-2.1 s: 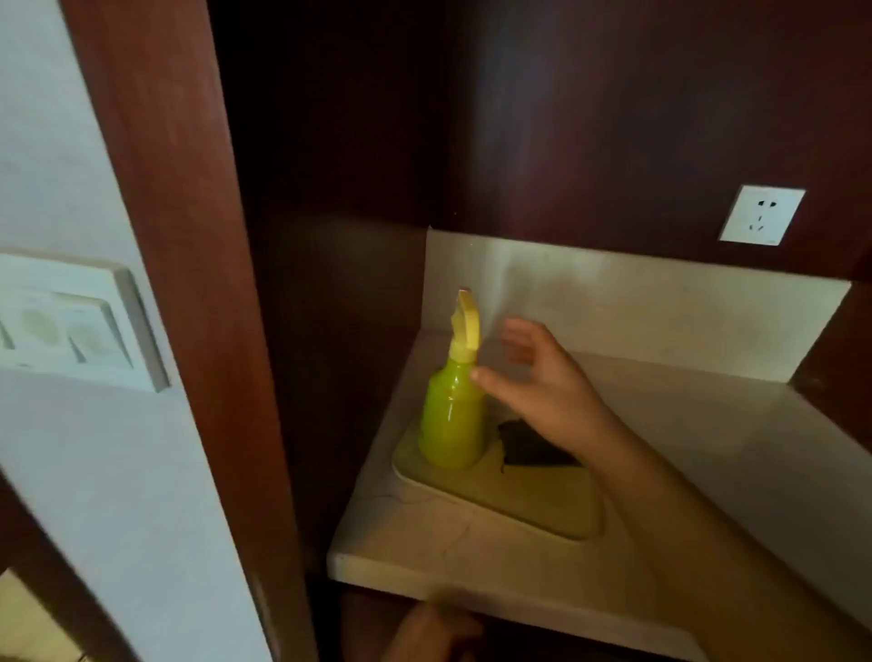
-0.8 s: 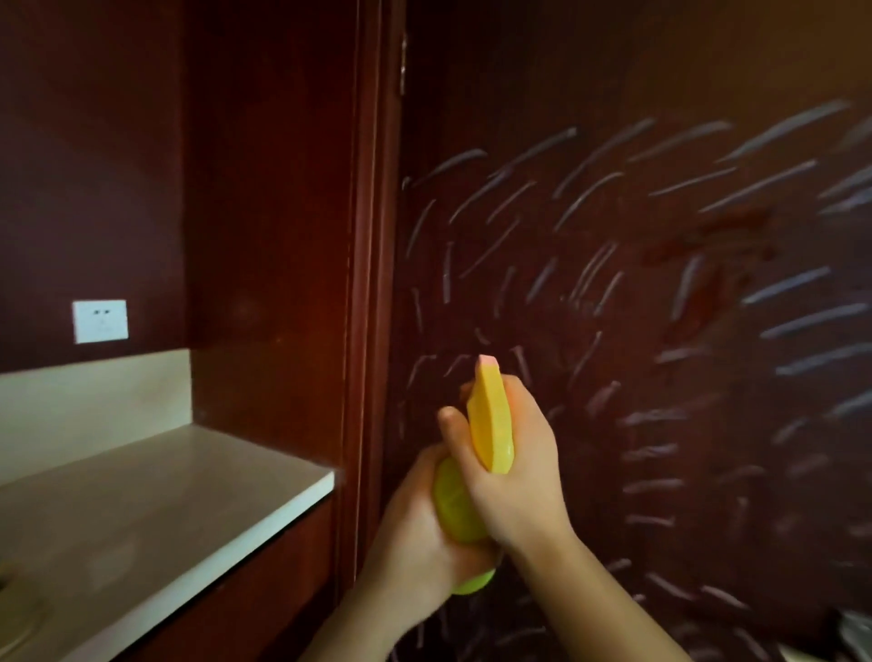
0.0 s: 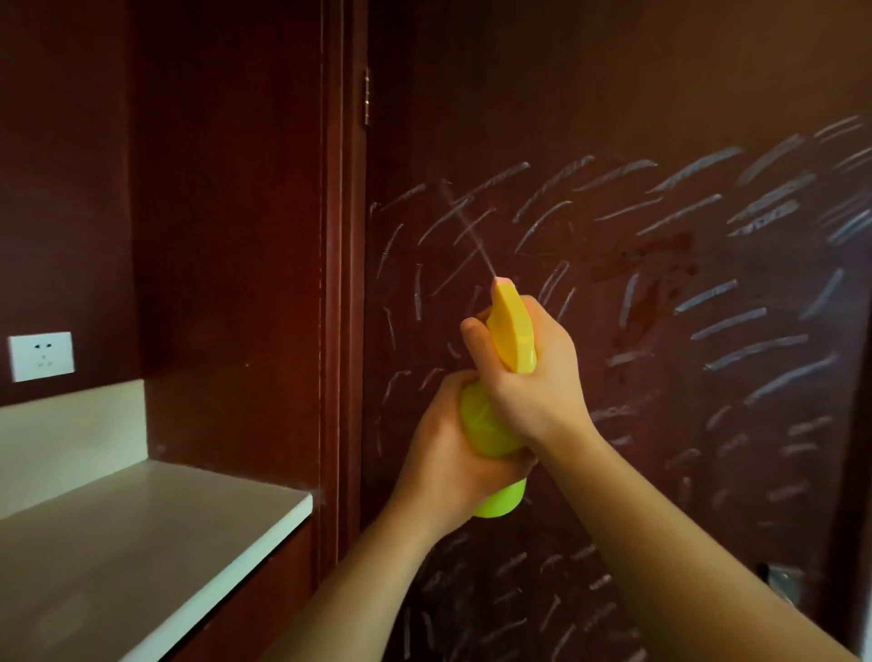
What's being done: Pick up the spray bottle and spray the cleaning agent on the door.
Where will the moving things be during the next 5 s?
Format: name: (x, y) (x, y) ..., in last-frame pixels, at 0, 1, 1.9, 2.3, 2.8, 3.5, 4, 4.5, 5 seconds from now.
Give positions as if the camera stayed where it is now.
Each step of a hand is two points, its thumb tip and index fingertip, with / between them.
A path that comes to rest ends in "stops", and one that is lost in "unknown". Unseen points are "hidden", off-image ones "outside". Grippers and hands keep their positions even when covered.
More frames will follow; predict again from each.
green spray bottle with yellow trigger: (497, 410) outside outside outside (604, 612) (390, 640) outside outside outside
left hand: (543, 460)/(499, 389) outside/(869, 435) outside outside outside/(600, 565) outside/(385, 588) outside outside outside
right hand: (467, 320)/(482, 331) outside outside outside (581, 528)/(602, 539) (347, 558)/(372, 562) outside outside outside

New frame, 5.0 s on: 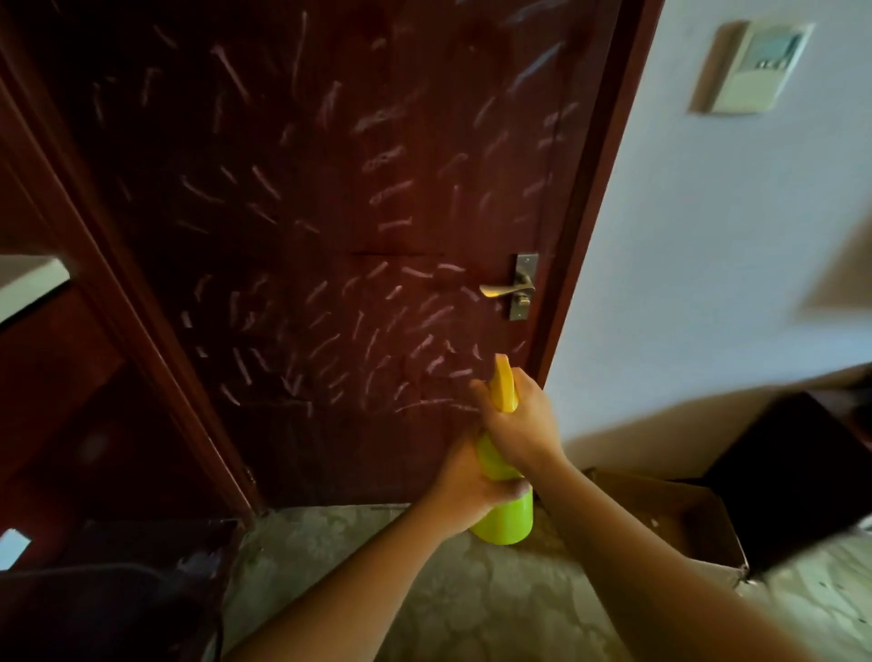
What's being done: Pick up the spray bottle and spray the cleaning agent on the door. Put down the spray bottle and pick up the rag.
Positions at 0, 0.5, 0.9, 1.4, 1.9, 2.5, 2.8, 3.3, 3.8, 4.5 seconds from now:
green spray bottle with yellow trigger: (500, 460) (420, 496) (257, 515) (198, 539) (372, 518) (493, 509) (373, 479) outside outside outside
left hand: (525, 491)/(504, 435) (450, 516)/(431, 463) (295, 526)/(265, 472) (235, 544)/(215, 514) (398, 535)/(387, 492) (518, 534)/(506, 482) (401, 492)/(376, 448) outside outside outside
right hand: (473, 378)/(491, 394) (389, 421)/(410, 437) (210, 450)/(243, 459) (154, 474)/(185, 482) (355, 439)/(374, 458) (479, 428)/(493, 450) (340, 412)/(363, 420) outside outside outside

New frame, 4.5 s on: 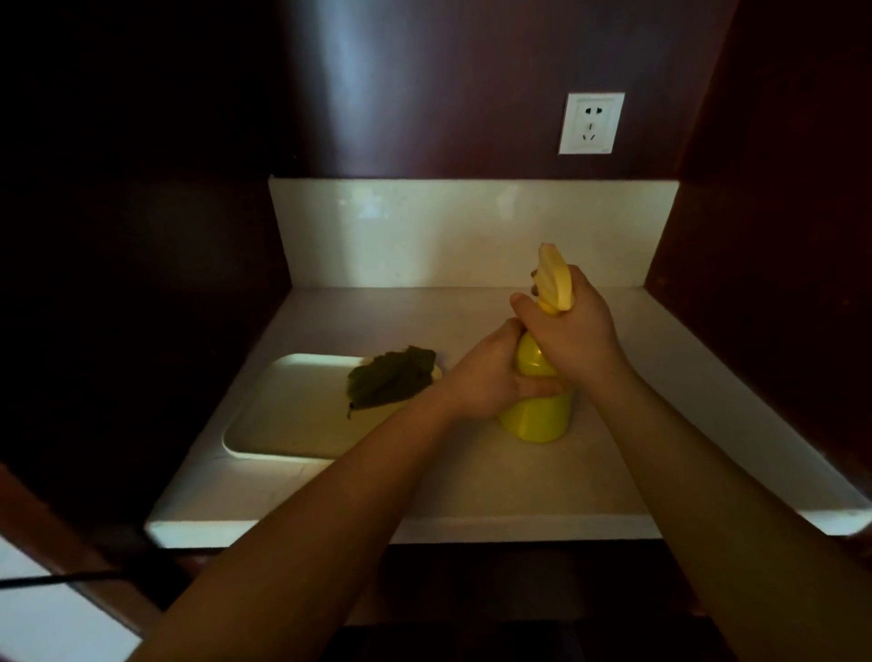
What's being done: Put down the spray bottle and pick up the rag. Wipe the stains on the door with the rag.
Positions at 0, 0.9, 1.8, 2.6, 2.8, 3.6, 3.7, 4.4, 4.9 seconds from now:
dark green rag: (391, 377) (456, 439) hidden hidden hidden hidden hidden hidden hidden
left hand: (563, 386)/(540, 321) (468, 395)/(477, 400) unknown
right hand: (514, 294)/(533, 279) (527, 426)/(574, 396) unknown

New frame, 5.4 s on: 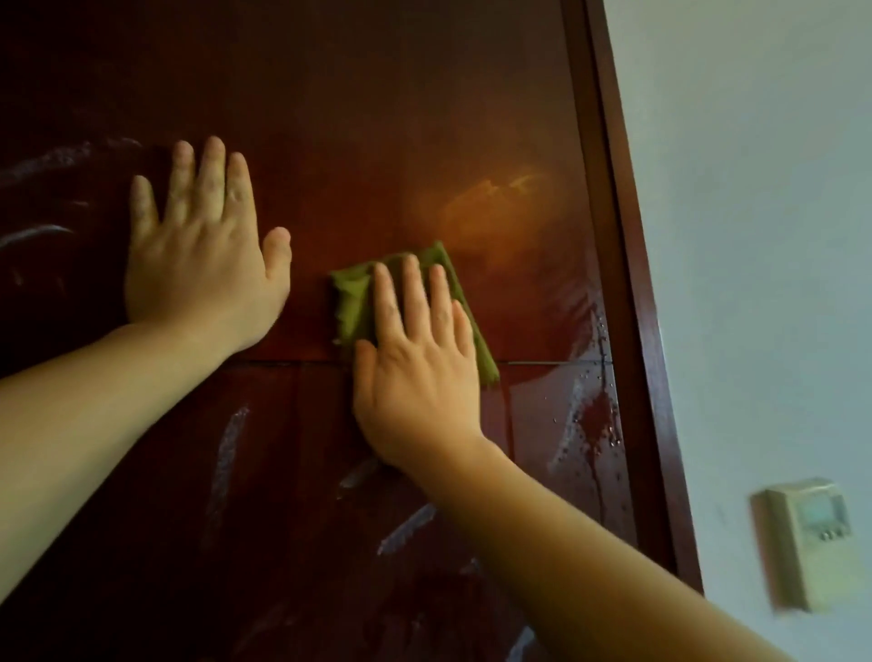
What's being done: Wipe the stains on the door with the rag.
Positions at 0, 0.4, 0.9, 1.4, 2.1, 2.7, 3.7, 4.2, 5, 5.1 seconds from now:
dark green rag: (411, 314) (573, 329) (470, 300) (242, 211) outside outside outside outside outside outside
left hand: (275, 225)/(223, 149) (270, 224)/(219, 146) (262, 198)/(228, 145) (307, 219)/(267, 155) (79, 219)/(56, 120) outside outside outside outside outside
right hand: (369, 336)/(395, 260) (536, 308)/(577, 285) (418, 284)/(470, 243) (354, 245)/(364, 184) (176, 213)/(216, 141) (204, 269)/(275, 209) outside/(9, 100) (145, 213)/(215, 148) (177, 274)/(247, 207) (191, 278)/(267, 216)

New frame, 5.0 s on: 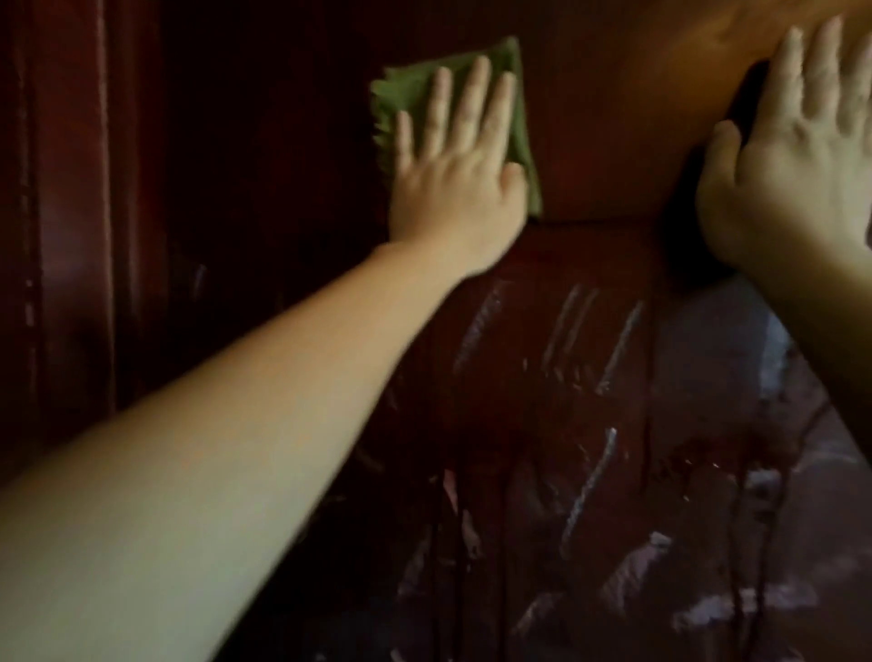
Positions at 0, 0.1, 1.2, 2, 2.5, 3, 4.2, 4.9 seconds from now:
dark green rag: (455, 134) (450, 137) (549, 421) (291, 397) (359, 323) (191, 437) (226, 537) outside
left hand: (510, 169)/(500, 78) (511, 173)/(495, 86) (622, 481)/(604, 386) (345, 395)/(283, 347) (414, 367)/(397, 282) (240, 459)/(202, 394) (283, 565)/(240, 493) outside/(503, 640)
right hand: (727, 121)/(816, 23) (734, 125)/(826, 32) (670, 391)/(715, 309) (661, 387)/(716, 306) (541, 369)/(595, 290) (546, 375)/(598, 300) (581, 542)/(629, 476) (582, 552)/(629, 488)

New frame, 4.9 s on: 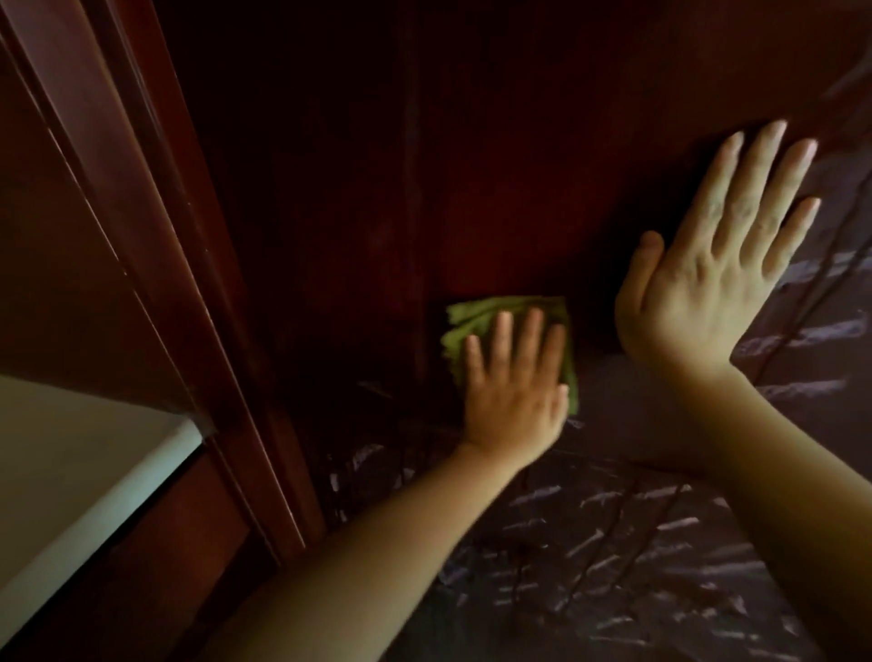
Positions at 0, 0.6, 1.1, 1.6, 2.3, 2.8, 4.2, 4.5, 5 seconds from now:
dark green rag: (511, 352) (407, 394) (504, 336) (439, 313) (811, 221) outside outside outside outside
left hand: (561, 385)/(548, 322) (442, 414)/(433, 363) (563, 366)/(541, 303) (493, 339)/(465, 270) (769, 95)/outside (755, 25)/outside outside outside outside
right hand: (666, 221)/(757, 136) (620, 336)/(685, 283) (632, 337)/(693, 285) (651, 358)/(691, 297) (809, 219)/(838, 166) outside outside unknown

